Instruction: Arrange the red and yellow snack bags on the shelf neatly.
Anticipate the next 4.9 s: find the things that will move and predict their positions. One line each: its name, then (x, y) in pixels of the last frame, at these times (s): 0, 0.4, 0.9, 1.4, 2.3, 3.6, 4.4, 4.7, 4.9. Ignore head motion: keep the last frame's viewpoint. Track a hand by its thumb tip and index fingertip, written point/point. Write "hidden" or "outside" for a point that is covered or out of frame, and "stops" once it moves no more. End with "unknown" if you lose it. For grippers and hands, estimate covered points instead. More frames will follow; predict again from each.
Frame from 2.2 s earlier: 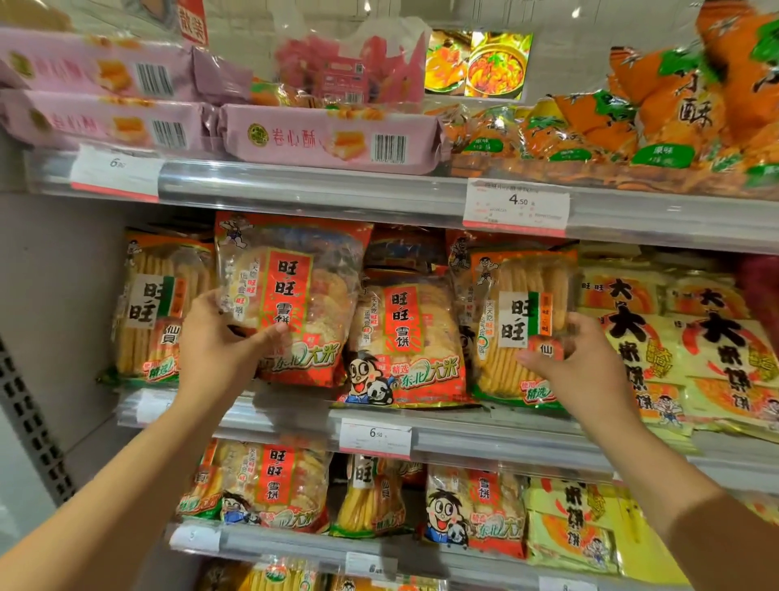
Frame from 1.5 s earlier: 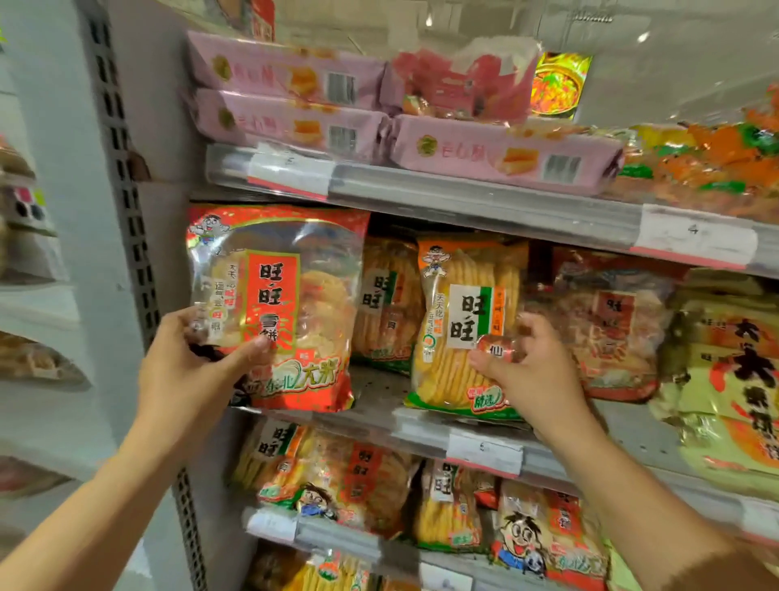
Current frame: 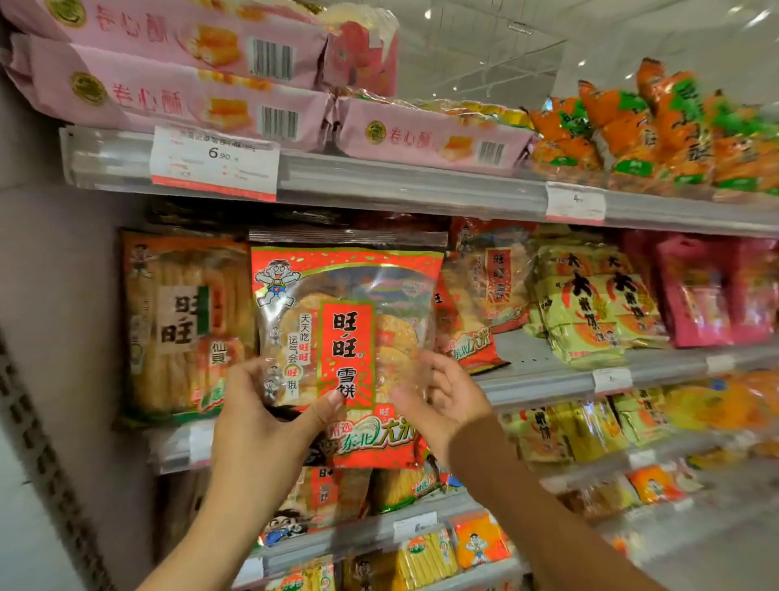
small red snow cracker bag: (347, 347) (515, 336) (515, 302) (501, 303) (511, 317) stops
small red snow cracker bag: (319, 502) (319, 502) (319, 502) (319, 502) (319, 502) (318, 484) (348, 496) (319, 555) outside
small yellow senbei stick bag: (405, 485) (405, 485) (405, 485) (405, 485) (405, 485) (400, 466) (417, 474) (411, 494) (393, 503)
left hand: (340, 400)/(285, 368) (515, 369)/(481, 334) (484, 353)/(469, 302) (518, 346)/(510, 293) (462, 409)/(447, 372) (316, 507)/(269, 491) (329, 514)/(302, 536) outside outside
right hand: (389, 388)/(409, 359) (571, 367)/(581, 341) (567, 313)/(567, 293) (543, 316)/(555, 283) (531, 398)/(520, 363) (399, 474)/(426, 444) (417, 499)/(430, 480) (415, 535)/(427, 510) (396, 543)/(410, 520)

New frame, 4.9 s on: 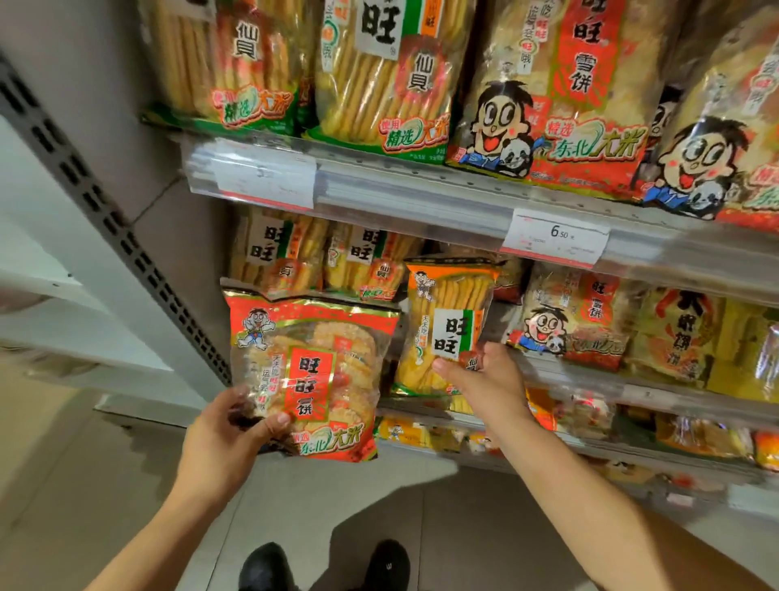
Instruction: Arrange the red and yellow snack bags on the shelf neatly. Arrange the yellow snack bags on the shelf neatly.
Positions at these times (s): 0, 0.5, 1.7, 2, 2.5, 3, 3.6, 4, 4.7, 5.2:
small red snow cracker bag: (308, 373) (276, 381) (417, 398) (472, 332) (473, 302) (466, 305) (455, 299) stops
small yellow senbei stick bag: (444, 329) (351, 262) (350, 275) stops
left hand: (287, 418)/(268, 401) (237, 422)/(216, 400) (373, 424)/(355, 402) (453, 359)/(416, 328) (463, 308)/(434, 273) (451, 326)/(432, 281) (515, 419)/(538, 379) (606, 439)/(623, 389) (693, 432)/(705, 375) outside/(714, 340)
right hand: (432, 364)/(457, 351) (345, 286)/(384, 272) (481, 434)/(467, 427) (508, 365)/(524, 350) (517, 289)/(520, 294) (514, 315)/(529, 288) (617, 398)/(616, 373) (764, 427)/(757, 409) outside outside

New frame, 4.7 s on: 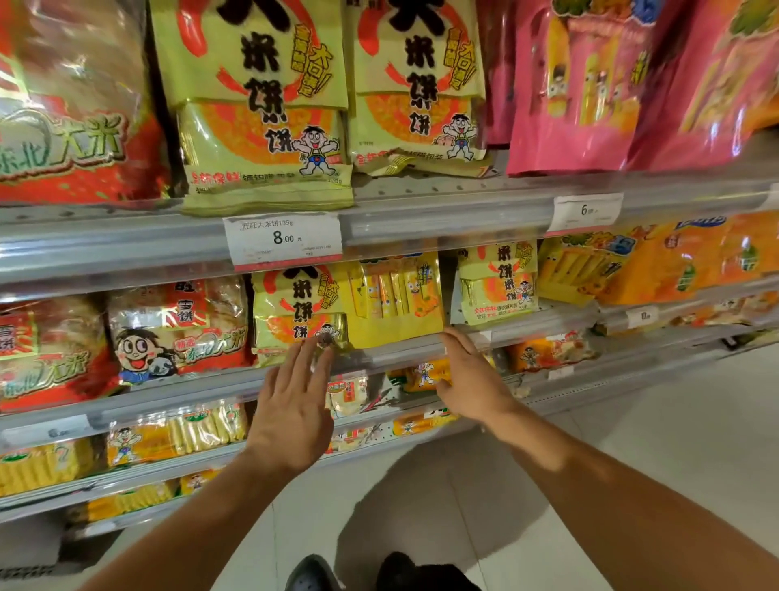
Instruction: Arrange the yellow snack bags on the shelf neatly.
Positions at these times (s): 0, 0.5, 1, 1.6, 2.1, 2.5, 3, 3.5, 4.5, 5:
bright yellow cartoon snack bag: (392, 300) (396, 298) (405, 295) (340, 316) (235, 358) (259, 351) (445, 316) (498, 273) (494, 273) (496, 259)
pale green rice cracker bag: (499, 283) (502, 281) (494, 279) (479, 277) (389, 287) (392, 285) (389, 294) stops
left hand: (328, 402)/(322, 340) (397, 316)/(337, 298) (411, 311)/(374, 315) (356, 355)/(318, 360) (271, 417)/(227, 434) (283, 412)/(235, 421) (438, 357)/(398, 340) (480, 279)/(463, 275) (496, 296)/(454, 269) (432, 396)/(424, 344)
right hand: (438, 381)/(441, 329) (499, 305)/(499, 282) (509, 285)/(532, 271) (491, 288)/(509, 279) (403, 309)/(425, 288) (402, 310)/(428, 290) (467, 341)/(474, 326) (518, 271)/(537, 268) (513, 295)/(522, 280) (519, 352)/(509, 315)

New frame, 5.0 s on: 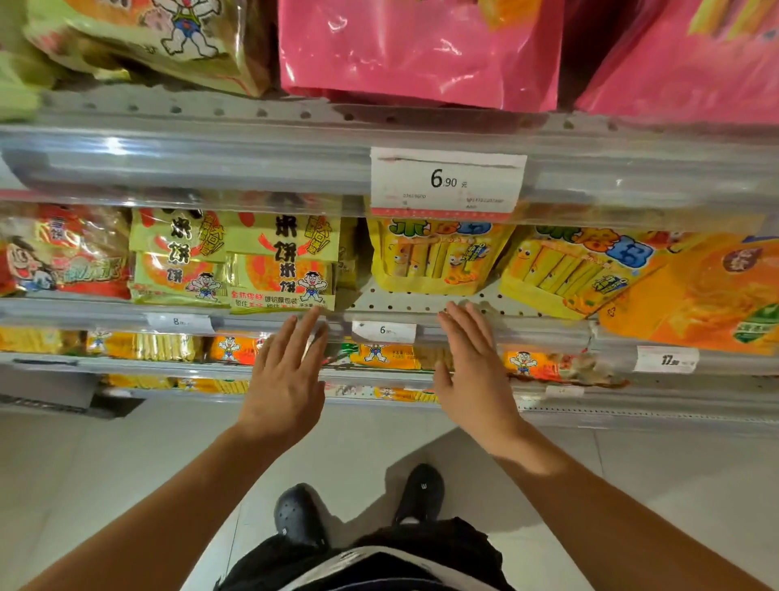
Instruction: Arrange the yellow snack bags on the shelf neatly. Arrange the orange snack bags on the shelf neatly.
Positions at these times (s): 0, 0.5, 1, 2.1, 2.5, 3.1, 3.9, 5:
large orange-red snow cracker bag: (241, 349) (241, 349) (241, 349) (267, 315) (244, 345) (173, 571) outside outside
left hand: (317, 383)/(322, 321) (213, 405)/(209, 345) (118, 387)/(117, 325) (259, 349)/(230, 336) (221, 366)/(206, 347) (158, 556)/(157, 514) outside outside
right hand: (441, 361)/(442, 312) (376, 409)/(378, 353) (287, 385)/(287, 320) (297, 342)/(323, 329) (287, 356)/(311, 340) outside outside outside

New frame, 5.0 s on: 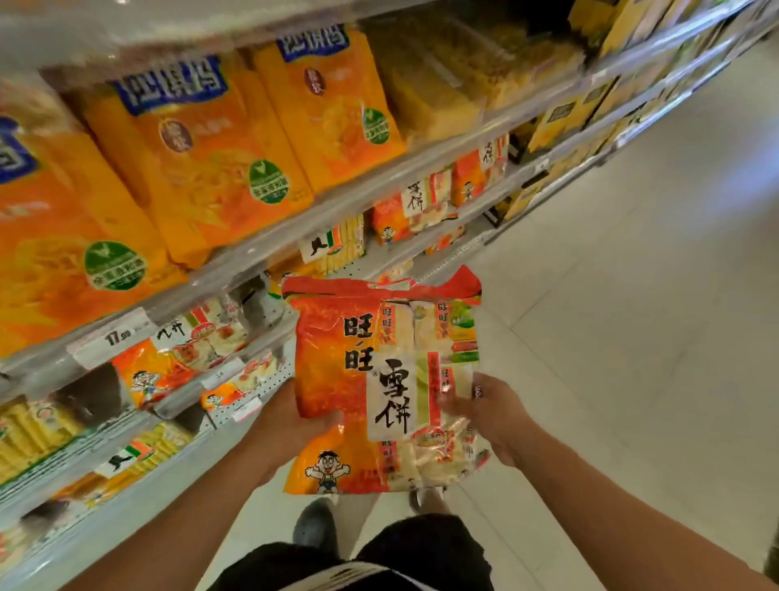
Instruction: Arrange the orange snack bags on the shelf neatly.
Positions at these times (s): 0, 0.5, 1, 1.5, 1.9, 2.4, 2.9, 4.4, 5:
large orange-red snow cracker bag: (383, 384) (427, 301) (416, 298) (428, 299) (414, 282) (330, 246) (322, 247) (298, 279) (298, 279)
large orange-yellow senbei bag: (316, 253) (316, 253) (321, 262) (313, 308) (330, 383) (351, 403) (359, 375) outside outside
left hand: (347, 412)/(326, 379) (311, 287)/(282, 285) (302, 264)/(281, 268) (304, 320)/(276, 323) (336, 409)/(309, 421) (362, 431)/(342, 440) (368, 404)/(349, 412) outside outside
right hand: (435, 404)/(439, 386) (468, 311)/(472, 301) (455, 309)/(452, 298) (472, 307)/(464, 298) (453, 284)/(446, 280) (352, 224)/(356, 220) (353, 237)/(352, 232) outside outside

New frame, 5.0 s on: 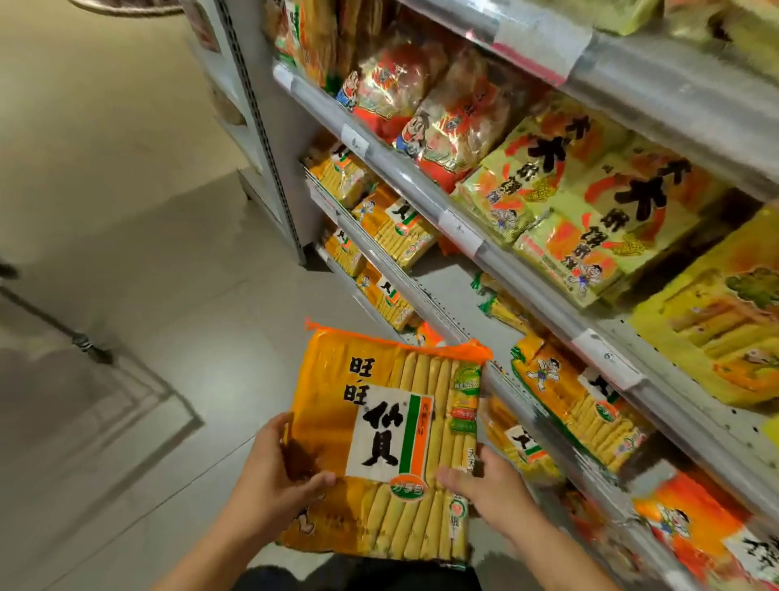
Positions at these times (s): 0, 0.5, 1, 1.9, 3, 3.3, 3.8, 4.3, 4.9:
large orange-yellow senbei bag: (383, 445) (390, 344) (468, 282) (480, 279) (466, 290) (466, 290) (466, 290) (466, 290) hidden
large orange-red snow cracker bag: (426, 335) (426, 335) (426, 335) (426, 335) (438, 359) (410, 375) (366, 407) outside outside
left hand: (336, 478)/(297, 414) (339, 352)/(343, 309) (431, 279)/(437, 251) (436, 279)/(441, 258) (426, 346)/(430, 320) (391, 369)/(398, 348) (332, 388)/(358, 348) outside/(443, 588) outside
right hand: (433, 467)/(450, 447) (392, 392)/(422, 370) (477, 308)/(495, 308) (478, 325)/(503, 321) (474, 370)/(471, 379) (421, 388)/(435, 399) (356, 448)/(379, 466) outside outside

